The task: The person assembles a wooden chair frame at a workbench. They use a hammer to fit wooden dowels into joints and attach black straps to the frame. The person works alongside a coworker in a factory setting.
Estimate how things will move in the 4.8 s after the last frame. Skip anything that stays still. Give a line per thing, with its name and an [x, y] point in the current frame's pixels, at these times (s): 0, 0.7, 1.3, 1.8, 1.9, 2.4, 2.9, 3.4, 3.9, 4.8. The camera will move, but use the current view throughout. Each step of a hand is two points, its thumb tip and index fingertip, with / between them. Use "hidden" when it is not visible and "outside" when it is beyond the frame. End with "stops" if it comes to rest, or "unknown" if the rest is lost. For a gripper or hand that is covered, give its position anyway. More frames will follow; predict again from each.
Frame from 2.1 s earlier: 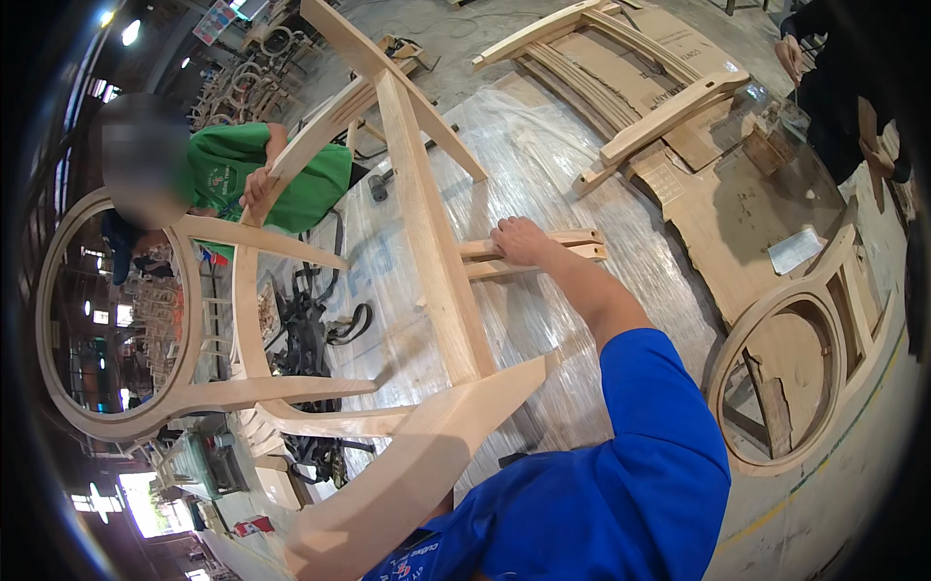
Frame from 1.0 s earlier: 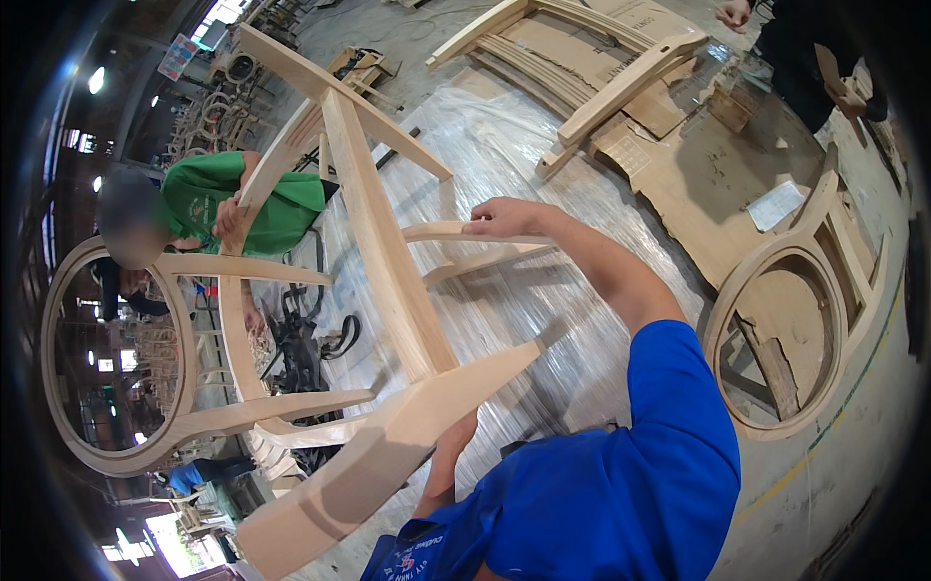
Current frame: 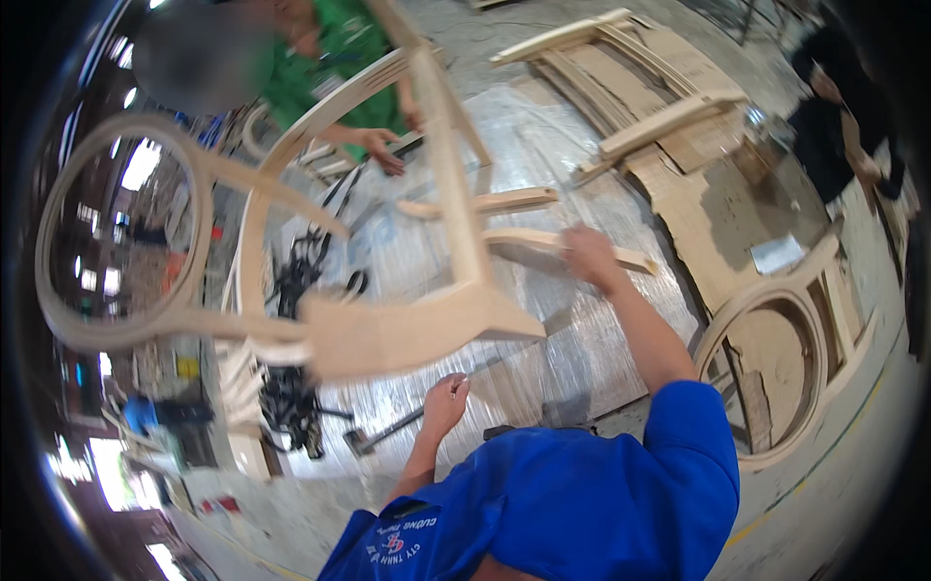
curved wooden armrest: [560, 244] [626, 412] [392, 377] [381, 385] [379, 383] [381, 386] [386, 384] [364, 408] [357, 412] [338, 401]
black rubber mallet: [393, 428] [369, 441] [353, 443] [333, 448] stops
small wooden dowel: hidden hidden hidden hidden hidden hidden [272, 332] [302, 407] [299, 403] [284, 390]
left hand: [469, 382]/[466, 376] [424, 411]/[423, 406] [368, 447]/[364, 435] [283, 380]/[286, 379] [266, 343]/[269, 343] [269, 285]/[270, 283] [269, 332]/[273, 332] [299, 411]/[303, 407] [298, 407]/[298, 402] [284, 395]/[285, 391]
right hand: [565, 255]/[568, 245] [634, 432]/[652, 427] [404, 387]/[404, 371] [378, 392]/[377, 373] [376, 388]/[377, 372] [381, 393]/[383, 378] [380, 390]/[383, 377] [357, 411]/[373, 409] [351, 417]/[365, 409] [336, 407]/[346, 398]

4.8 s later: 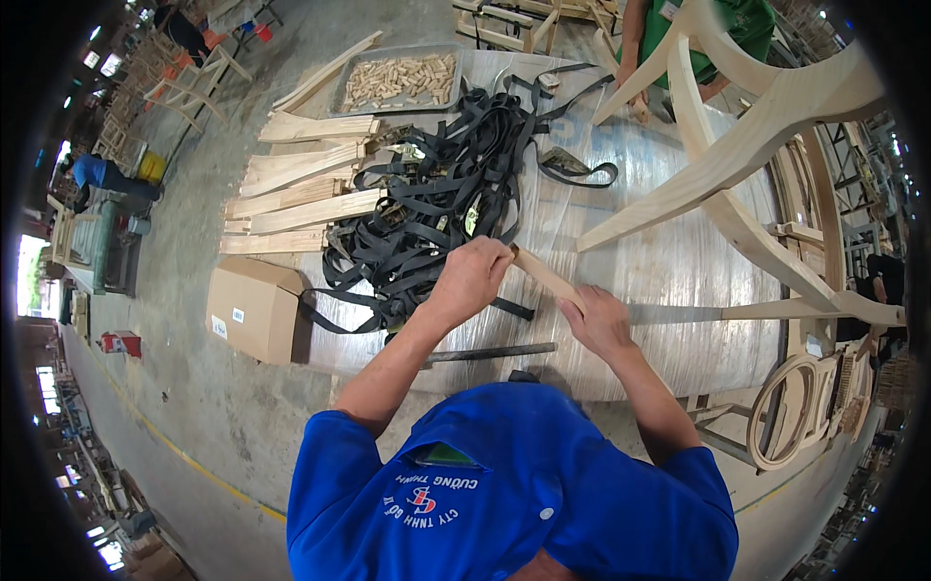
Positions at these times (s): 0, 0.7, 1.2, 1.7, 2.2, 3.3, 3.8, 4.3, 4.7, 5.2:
curved wooden armrest: [576, 298] [523, 190] [431, 426] [477, 453] [476, 448] [464, 465] [355, 406] [378, 358] [385, 370] [386, 375]
black rubber mallet: [473, 353] [473, 353] [466, 356] [522, 347] [547, 348] [565, 345] [582, 326] [570, 318] stops
small wooden dowel: [512, 251] [557, 91] hidden hidden hidden hidden hidden hidden hidden hidden
left hand: [508, 258]/[506, 253] [525, 272]/[490, 219] [448, 428]/[426, 420] [489, 453]/[472, 450] [482, 443]/[475, 443] [476, 459]/[457, 456] [323, 395]/[332, 392] [386, 356]/[398, 358] [422, 367]/[406, 350] [405, 362]/[392, 366]
right hand: [562, 305]/[577, 297] [507, 183]/[512, 184] [478, 372]/[468, 347] [529, 360]/[529, 345] [528, 352]/[525, 352] [545, 355]/[540, 341] [551, 333]/[548, 312] [451, 354]/[440, 332] [442, 347]/[423, 330] [424, 93]/[421, 91]

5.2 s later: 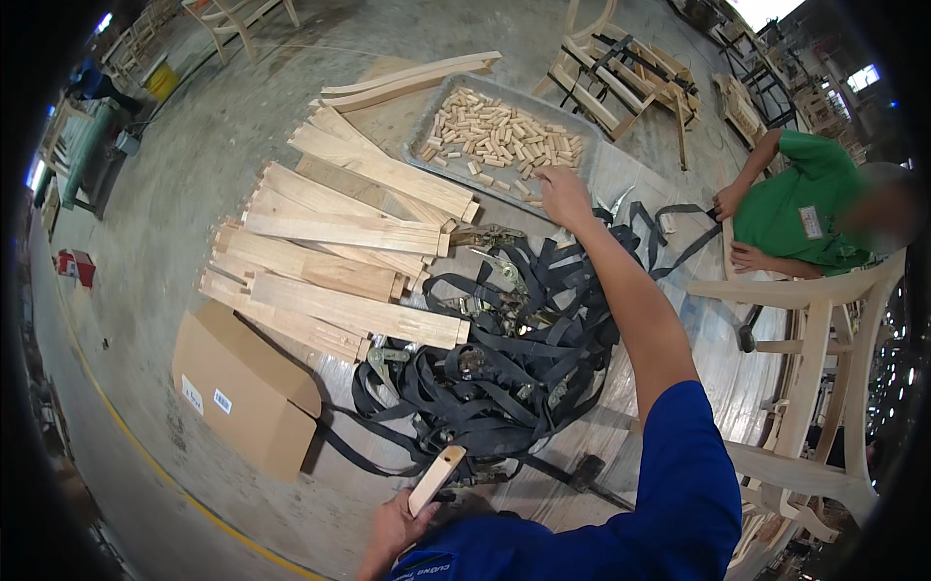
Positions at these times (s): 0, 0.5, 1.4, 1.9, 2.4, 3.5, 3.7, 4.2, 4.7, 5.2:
curved wooden armrest: [410, 511] [413, 514] [461, 536] [462, 536] [462, 531] [463, 529] [463, 528] [490, 534] [647, 532] [814, 550]
black rubber mallet: [608, 494] [608, 494] [608, 494] [608, 494] [607, 486] [578, 500] [538, 508] [628, 492] stops
small wooden dowel: hidden [554, 195] [519, 509] [512, 502] [490, 481] [486, 480] hidden hidden hidden hidden
left hand: [437, 506]/[416, 499] [443, 509]/[419, 505] [487, 532]/[466, 525] [489, 529]/[469, 522] [485, 522]/[459, 519] [488, 519]/[460, 519] [487, 521]/[458, 518] [516, 533]/[496, 535] [641, 554]/[649, 535] unknown
right hand: [541, 181]/[536, 173] [549, 207]/[553, 200] [525, 507]/[524, 503] [515, 502]/[517, 498] [592, 481]/[602, 467] [569, 510]/[572, 482] [531, 513]/[527, 492] [608, 516]/[614, 499] [656, 544]/[666, 534] unknown

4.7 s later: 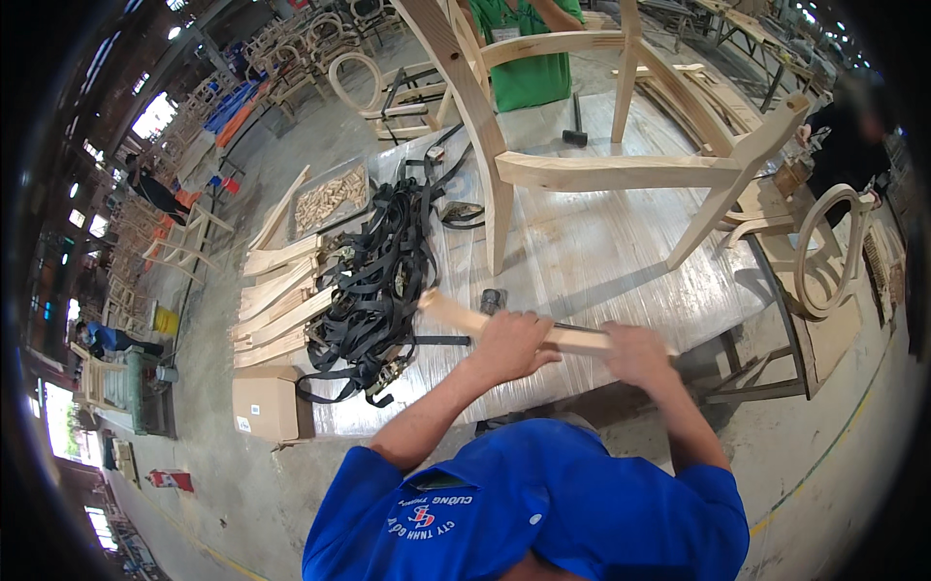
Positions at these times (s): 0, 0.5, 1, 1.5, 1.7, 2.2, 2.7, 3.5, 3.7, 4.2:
curved wooden armrest: [550, 336] [694, 114] [662, 90] [648, 78] [634, 57] [615, 35] [630, 61] [658, 48] [640, 57] [683, 62]
left hand: [557, 359]/[542, 333] [577, 181]/[508, 101] [511, 115]/[425, 21] [511, 110]/[450, 37] [504, 103]/[449, 41] [499, 94]/[447, 43] [493, 85]/[460, 45] [638, 27]/[632, 1] [692, 74]/[653, 44] [724, 100]/[699, 59]
right hand: [606, 350]/[608, 333] [770, 115]/[761, 99] [739, 98]/[733, 81] [730, 77]/[720, 52] [665, 51]/[642, 29] [623, 1]/outside [639, 44]/[634, 37] [604, 60]/[604, 46] [582, 152]/[582, 105] [531, 331]/[533, 316]

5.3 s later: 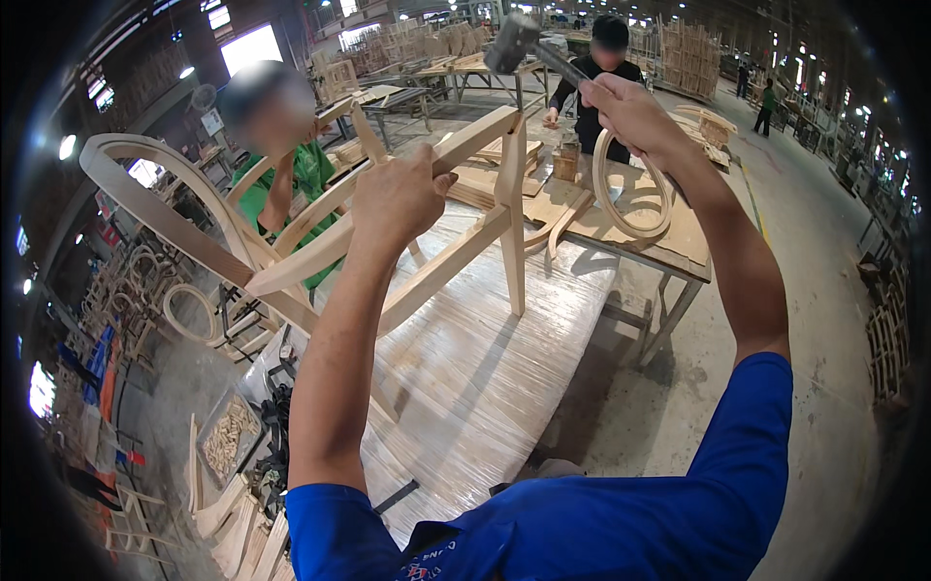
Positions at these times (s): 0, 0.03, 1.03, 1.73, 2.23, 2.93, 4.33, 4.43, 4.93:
curved wooden armrest: [386, 200] [386, 200] [384, 196] [370, 204] [356, 217] [374, 206] [351, 216] stops
black rubber mallet: [579, 80] [581, 77] [565, 195] [658, 170] [566, 192] [563, 192] [553, 239] [561, 231] [545, 342]
left hand: [452, 175]/[424, 167] [453, 174]/[425, 167] [442, 186]/[407, 181] [412, 193]/[401, 180] [406, 201]/[395, 182] [422, 178]/[418, 173] [403, 181]/[399, 177] [399, 183]/[393, 178] [434, 159]/[430, 162]
right hand: [577, 89]/[589, 115] [577, 89]/[587, 113] [566, 184]/[553, 197] [660, 146]/[651, 153] [555, 190]/[555, 200] [577, 174]/[573, 193] [555, 237]/[560, 253] [558, 224]/[561, 242] [543, 349]/[548, 343]

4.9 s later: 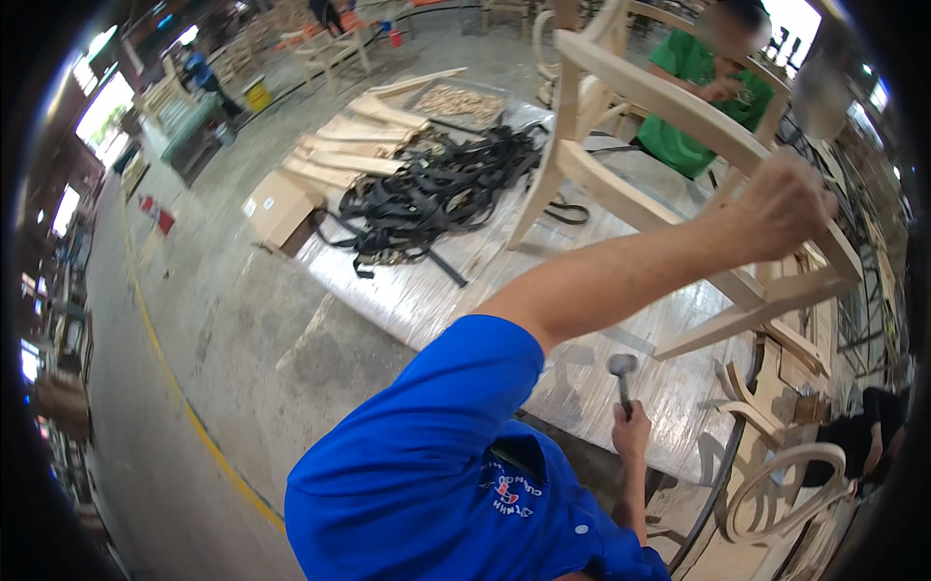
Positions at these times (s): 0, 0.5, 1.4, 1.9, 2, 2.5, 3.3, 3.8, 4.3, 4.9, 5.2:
black rubber mallet: [627, 407] [545, 347] stops
black ratchet strap: hidden hidden [429, 119] [382, 80] [366, 67] [451, 170] [731, 335] [798, 240] [706, 207] [635, 143] [623, 132]
left hand: [806, 216]/[801, 212] [529, 262]/[526, 252] [436, 94]/[434, 98] unknown
right hand: [619, 405]/[626, 410] [534, 352]/[540, 332] [499, 316]/[506, 310] [449, 166]/[464, 148] [408, 141]/[428, 115] [515, 328]/[508, 340] [832, 282]/[835, 274] [845, 345]/[848, 356] [717, 302]/[752, 285] [619, 145]/[634, 151] [649, 118]/[658, 136]

